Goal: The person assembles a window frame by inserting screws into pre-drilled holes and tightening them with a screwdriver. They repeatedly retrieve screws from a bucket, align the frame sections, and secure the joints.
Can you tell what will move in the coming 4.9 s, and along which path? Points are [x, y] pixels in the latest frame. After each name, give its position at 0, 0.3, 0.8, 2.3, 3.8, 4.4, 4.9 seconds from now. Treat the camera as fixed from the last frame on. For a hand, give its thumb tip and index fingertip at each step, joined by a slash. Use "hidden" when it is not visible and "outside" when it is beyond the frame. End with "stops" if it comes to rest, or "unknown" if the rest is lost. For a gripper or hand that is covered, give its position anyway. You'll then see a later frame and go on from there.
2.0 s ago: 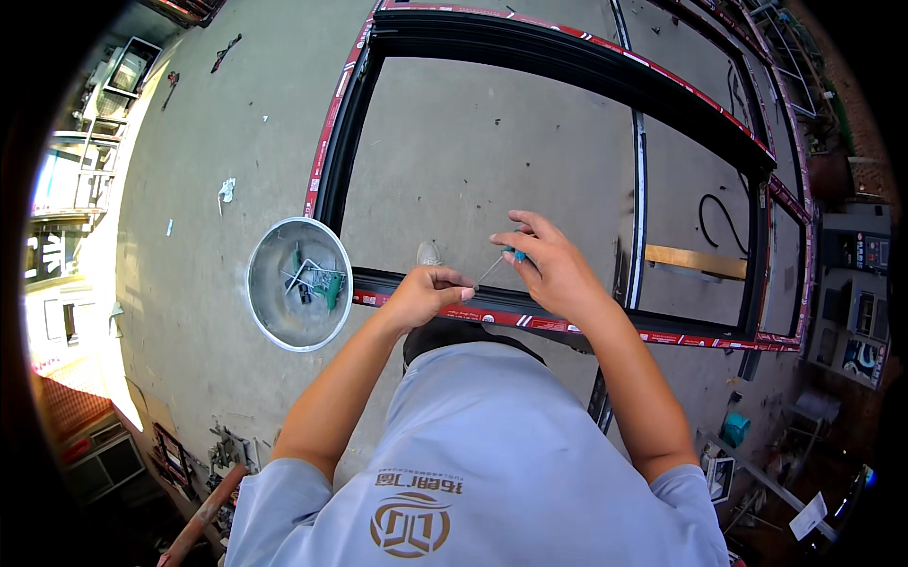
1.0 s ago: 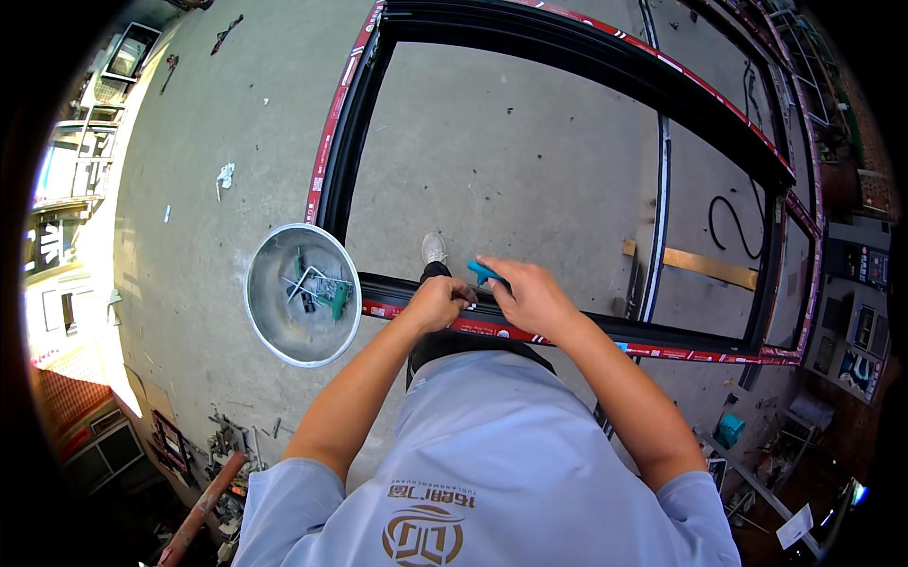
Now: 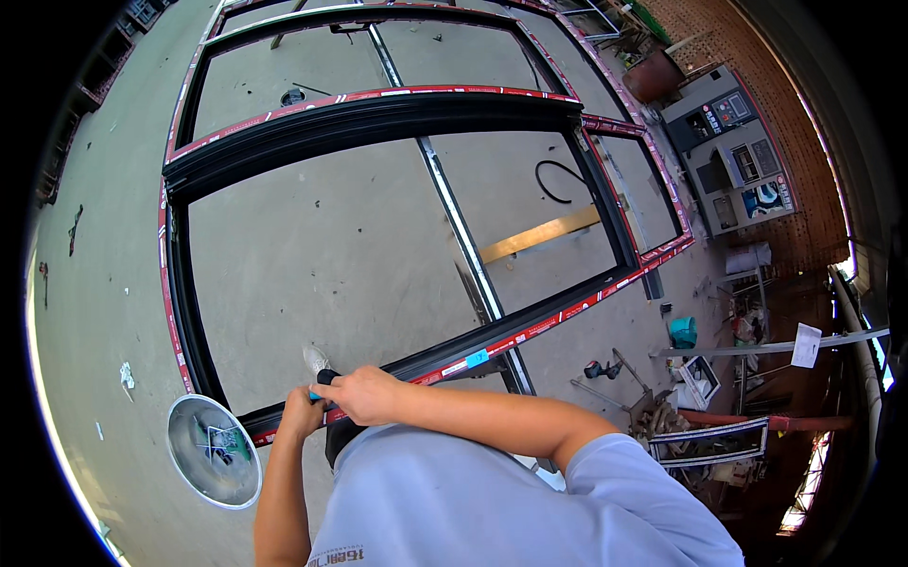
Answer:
teal T-handle screwdriver: [315, 397] [314, 388] [301, 396] [321, 389] [340, 394] stops
left hand: [327, 401]/[325, 398] [336, 406]/[326, 400] [353, 411]/[333, 394] [355, 408]/[335, 386] stops
right hand: [344, 404]/[317, 386] [336, 418]/[319, 397] [319, 400]/[326, 391] [324, 394]/[327, 376] [342, 386]/[323, 380] [337, 394]/[329, 383] [334, 395]/[327, 379]

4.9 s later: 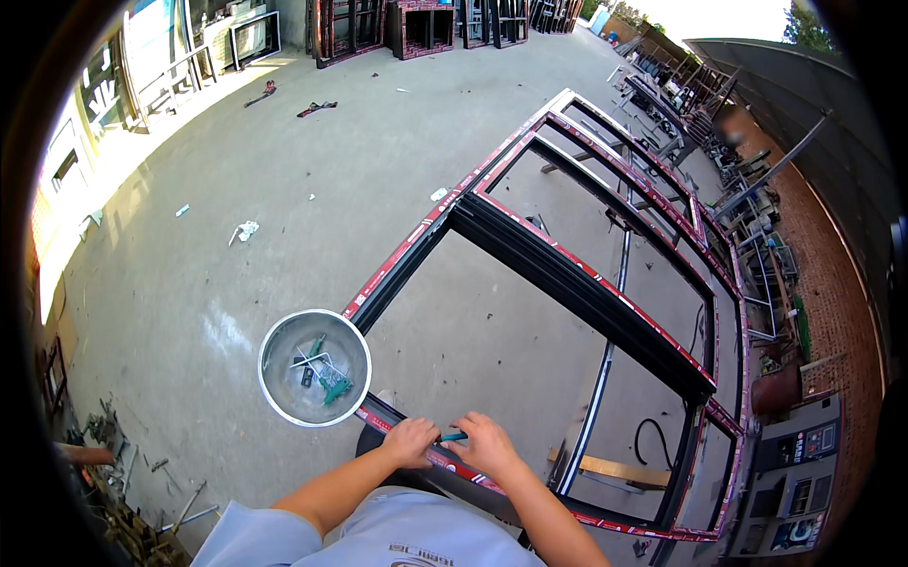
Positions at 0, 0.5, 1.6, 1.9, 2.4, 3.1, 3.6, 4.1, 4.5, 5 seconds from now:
teal T-handle screwdriver: [451, 438] [447, 438] [450, 433] [445, 434] [444, 440] [504, 454] [498, 462] [495, 447] [442, 428] [421, 425]
black corner connector: [306, 377] [306, 377] [306, 377] [306, 377] [306, 377] [306, 377] [299, 376] [292, 374] [287, 373] hidden
left hand: [427, 461]/[433, 439] [428, 461]/[434, 439] [427, 460]/[431, 439] [426, 459]/[433, 439] [426, 460]/[437, 433] [435, 463]/[433, 434] [304, 384]/[303, 370] [306, 383]/[309, 372] [289, 363]/[296, 361] [306, 355]/[305, 354]
right hand: [449, 439]/[455, 427] [455, 437]/[452, 417] [452, 437]/[460, 427] [459, 440]/[452, 429] [454, 443]/[447, 432] [503, 459]/[509, 455] [497, 466]/[500, 464] [492, 444]/[494, 441] [430, 431]/[427, 428] [410, 427]/[407, 425]

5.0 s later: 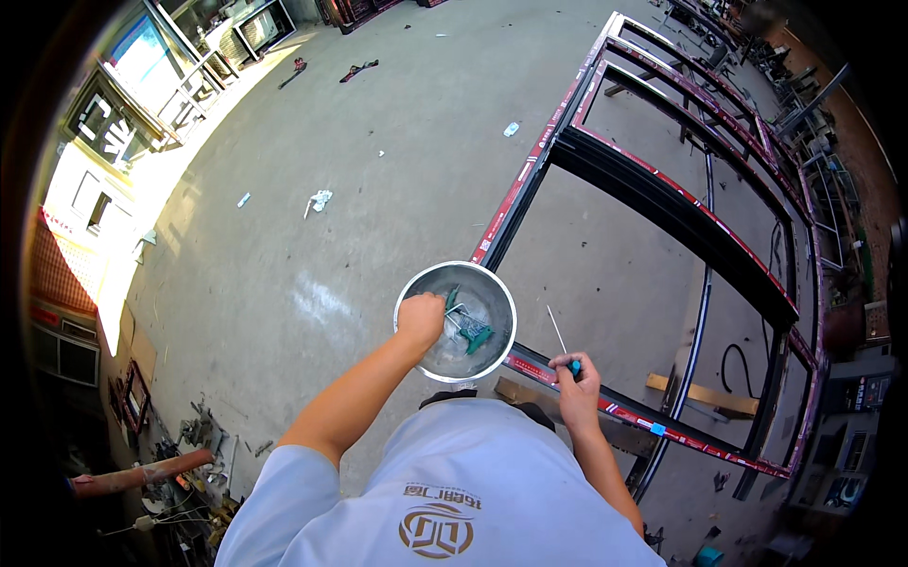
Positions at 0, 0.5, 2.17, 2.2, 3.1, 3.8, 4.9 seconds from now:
teal T-handle screwdriver: [570, 361] [579, 386] [581, 371] [581, 373] [449, 265] [458, 265] [462, 273]
round metal bowl: [454, 320] [454, 320] [438, 325] [432, 328] [350, 370] [399, 347] [392, 346]
left hand: [436, 310]/[434, 309] [426, 322]/[425, 316] [392, 347]/[392, 362] [387, 352]/[389, 367] [348, 404]/[353, 413] [394, 371]/[400, 381] [406, 389]/[406, 398]
right hand: [559, 365]/[557, 364] [566, 386]/[567, 384] [568, 375]/[566, 371] [568, 376]/[566, 371] [448, 272]/[444, 261] [459, 271]/[452, 265] [461, 280]/[456, 273]

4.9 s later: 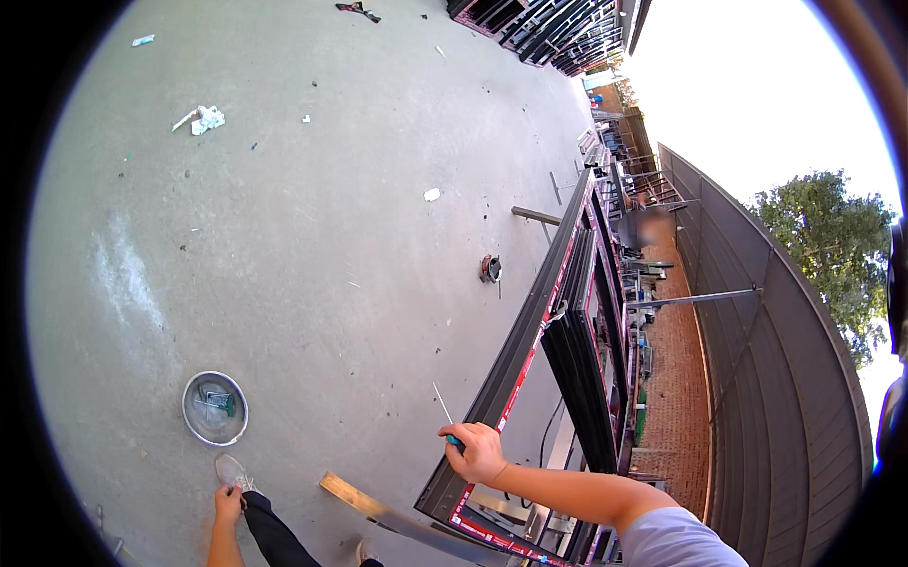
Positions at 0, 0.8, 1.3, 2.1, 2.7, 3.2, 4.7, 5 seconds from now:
teal T-handle screwdriver: [454, 437] [428, 417] [560, 544] outside outside outside [477, 513] [478, 516]
black corner connector: hidden hidden outside outside outside [641, 564] [462, 503] [462, 503]
left hand: [237, 483]/[238, 496] outside outside outside outside outside/[651, 565] [465, 515]/[451, 496] [462, 516]/[452, 497]
right hand: [449, 444]/[445, 434] [423, 430]/[421, 419] [562, 555]/[552, 538] outside outside outside [477, 516]/[469, 510] [477, 518]/[470, 511]

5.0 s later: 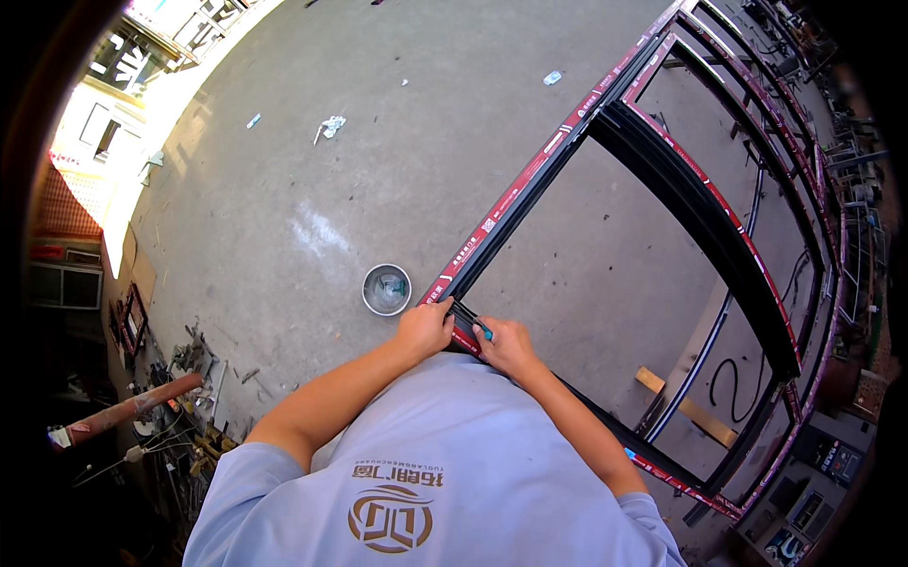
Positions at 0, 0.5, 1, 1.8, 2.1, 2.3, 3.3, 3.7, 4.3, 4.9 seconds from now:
teal T-handle screwdriver: [484, 330] [477, 328] [459, 313] [455, 305] [458, 312] [458, 324] [463, 312] [460, 334] [455, 320] [456, 320]
left hand: [451, 317]/[450, 300] [451, 313]/[430, 285] [455, 304]/[433, 289] [447, 305]/[432, 286] [455, 302]/[437, 285] stops
right hand: [476, 329]/[477, 323] [471, 327]/[479, 329] [465, 324]/[470, 321] [452, 315]/[462, 312] [463, 320]/[459, 295] [455, 314]/[451, 299] [468, 319]/[470, 296] [471, 324]/[453, 306] [466, 329]/[448, 289] [466, 329]/[463, 306]

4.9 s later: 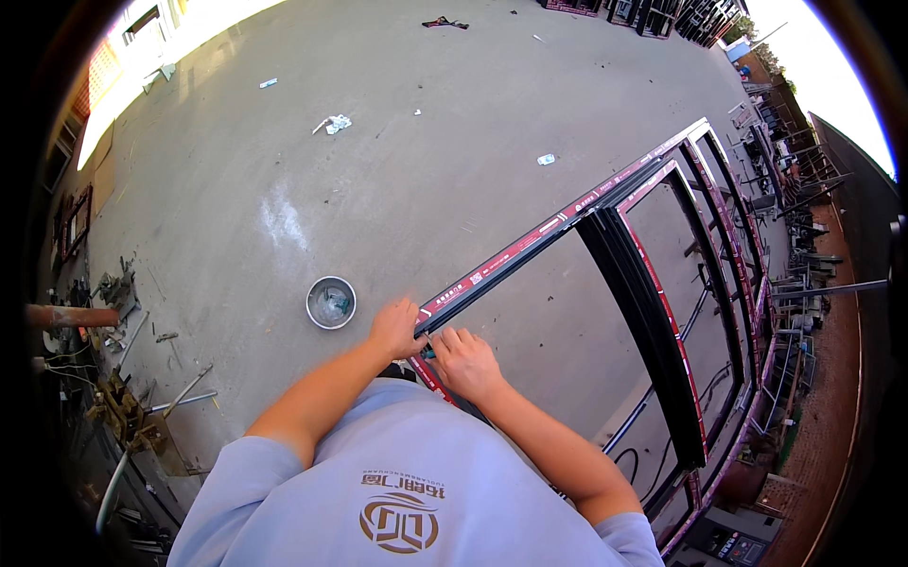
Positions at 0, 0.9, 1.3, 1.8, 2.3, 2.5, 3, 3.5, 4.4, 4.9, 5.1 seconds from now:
right hand: [434, 364]/[439, 342] [439, 327]/[458, 313] [432, 360]/[437, 340] [443, 366]/[432, 348] [431, 362]/[436, 319] [435, 361]/[437, 338] [434, 359]/[428, 337] [437, 337]/[453, 316] [433, 361]/[424, 334] [438, 363]/[432, 334] [433, 359]/[433, 337]

